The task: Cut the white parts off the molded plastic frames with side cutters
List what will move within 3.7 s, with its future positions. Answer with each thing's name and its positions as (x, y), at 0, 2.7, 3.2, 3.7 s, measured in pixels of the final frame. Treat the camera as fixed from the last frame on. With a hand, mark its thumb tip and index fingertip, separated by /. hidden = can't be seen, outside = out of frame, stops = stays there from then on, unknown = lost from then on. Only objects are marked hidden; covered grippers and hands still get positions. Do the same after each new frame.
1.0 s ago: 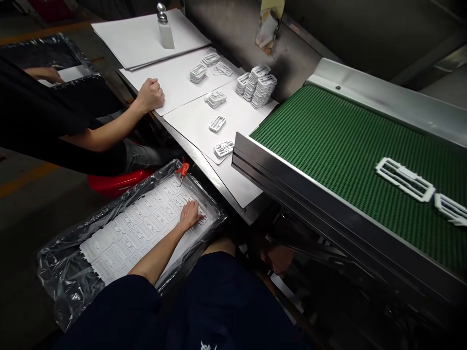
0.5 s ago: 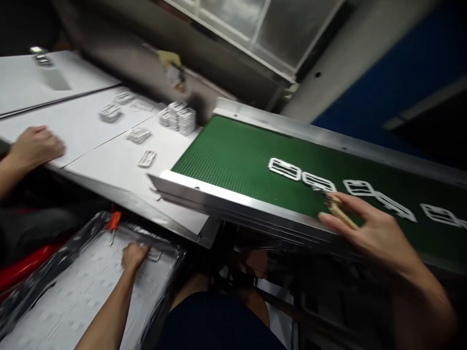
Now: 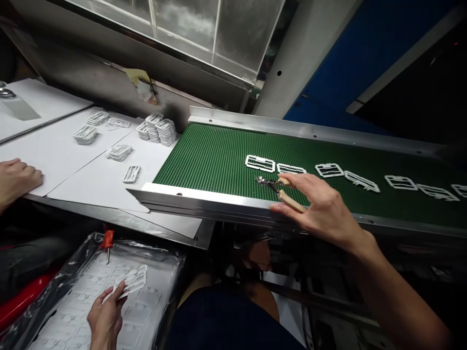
white slotted plastic frame: (131, 283) hidden (391, 315) outside

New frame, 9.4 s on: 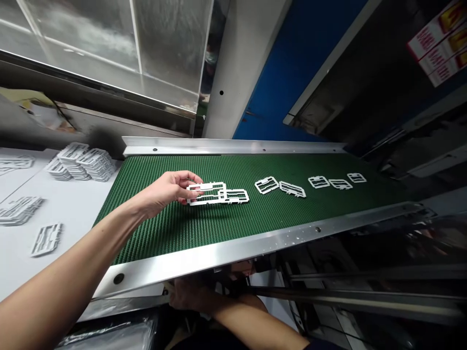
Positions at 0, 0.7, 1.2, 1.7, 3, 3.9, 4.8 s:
side cutters with tan handles: hidden (302, 291) (320, 295) (333, 300) outside outside outside
white slotted plastic frame: (207, 193) (249, 274) (257, 310) (268, 300) outside outside (250, 344)
left hand: (203, 194)/(202, 186) (254, 270)/(258, 253) (264, 312)/(261, 293) (266, 315)/(260, 287) (263, 346)/outside outside (270, 312)/(286, 324)
right hand: (169, 300)/(170, 296) (290, 307)/(282, 299) (312, 306)/(302, 306) (308, 307)/(312, 304) outside outside outside/(321, 349)

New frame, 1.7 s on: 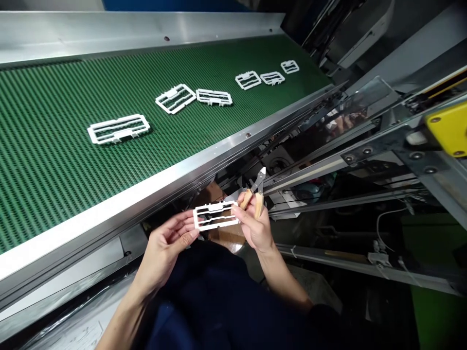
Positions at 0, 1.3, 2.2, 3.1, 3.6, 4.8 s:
side cutters with tan handles: (255, 193) (231, 245) (251, 255) (256, 228) (250, 226) (246, 224)
white slotted plastic frame: (217, 215) (211, 268) (225, 270) (212, 246) stops
left hand: (199, 231)/(197, 212) (205, 250)/(210, 255) (226, 251)/(227, 260) (215, 223)/(230, 224) (218, 219)/(234, 220) (217, 219)/(232, 217)
right hand: (235, 208)/(240, 203) (226, 256)/(225, 245) (265, 263)/(257, 247) (260, 233)/(257, 224) (255, 232)/(251, 222) (248, 227)/(248, 220)

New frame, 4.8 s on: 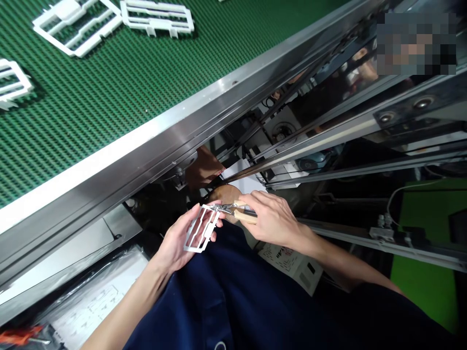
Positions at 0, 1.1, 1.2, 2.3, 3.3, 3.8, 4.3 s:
side cutters with tan handles: (236, 210) (240, 191) (233, 189) (206, 209) outside outside (236, 207)
white slotted plastic frame: (201, 228) (201, 229) (204, 229) (205, 239) hidden hidden hidden
left hand: (201, 207)/(219, 202) (200, 206)/(219, 199) (202, 206)/(219, 197) (212, 216)/(225, 218) unknown
right hand: (239, 213)/(239, 204) (229, 202)/(233, 202) (224, 202)/(228, 200) (228, 218)/(214, 211) outside outside (229, 209)/(225, 201)

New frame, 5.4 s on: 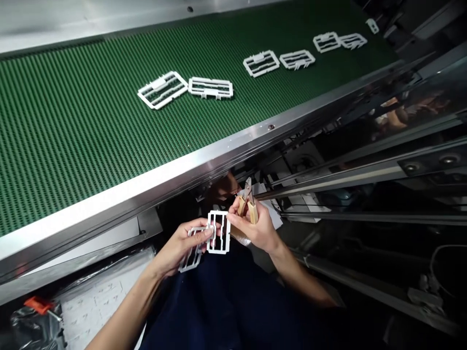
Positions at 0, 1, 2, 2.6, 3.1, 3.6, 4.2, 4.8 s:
side cutters with tan handles: (247, 201) (230, 248) (249, 240) (249, 235) (246, 236) (245, 237) (245, 236) (245, 233)
white slotted plastic frame: (191, 251) hidden (196, 251) (207, 230) (212, 230) (198, 246) stops
white slotted plastic frame: (218, 232) (217, 258) (218, 259) (220, 252) stops
left hand: (214, 232)/(220, 227) (214, 236)/(217, 240) (223, 240)/(216, 247) (224, 236)/(224, 239) (226, 234)/(220, 241) (227, 236)/(221, 240) (227, 237)/(223, 240) (228, 237)/(224, 242)
right hand: (228, 218)/(234, 212) (224, 252)/(223, 243) (254, 246)/(251, 238) (259, 241)/(252, 233) (253, 241)/(248, 232) (255, 241)/(252, 235) (259, 240)/(255, 234) (260, 233)/(258, 234)

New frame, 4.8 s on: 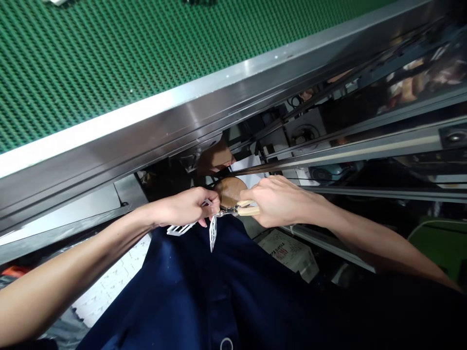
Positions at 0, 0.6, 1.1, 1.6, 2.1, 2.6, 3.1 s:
side cutters with tan handles: (239, 208) (252, 196) (250, 185) (237, 198) (236, 199) (237, 180) (229, 165)
white slotted plastic frame: (185, 224) (194, 217) (190, 217) (191, 217) (189, 217) (192, 214) (194, 216)
white slotted plastic frame: (213, 232) (217, 229) (198, 212) (198, 214) (195, 213) (197, 208) (200, 208)
left hand: (219, 212)/(215, 217) (224, 214)/(228, 212) (196, 185)/(218, 190) (196, 186)/(217, 203) (195, 187)/(215, 206) (198, 180)/(218, 192) (202, 182)/(220, 196)
right hand: (257, 209)/(254, 209) (257, 200)/(259, 199) (246, 194)/(246, 186) (241, 202)/(240, 195) (241, 199)/(240, 197) (230, 187)/(232, 182) (215, 182)/(219, 176)

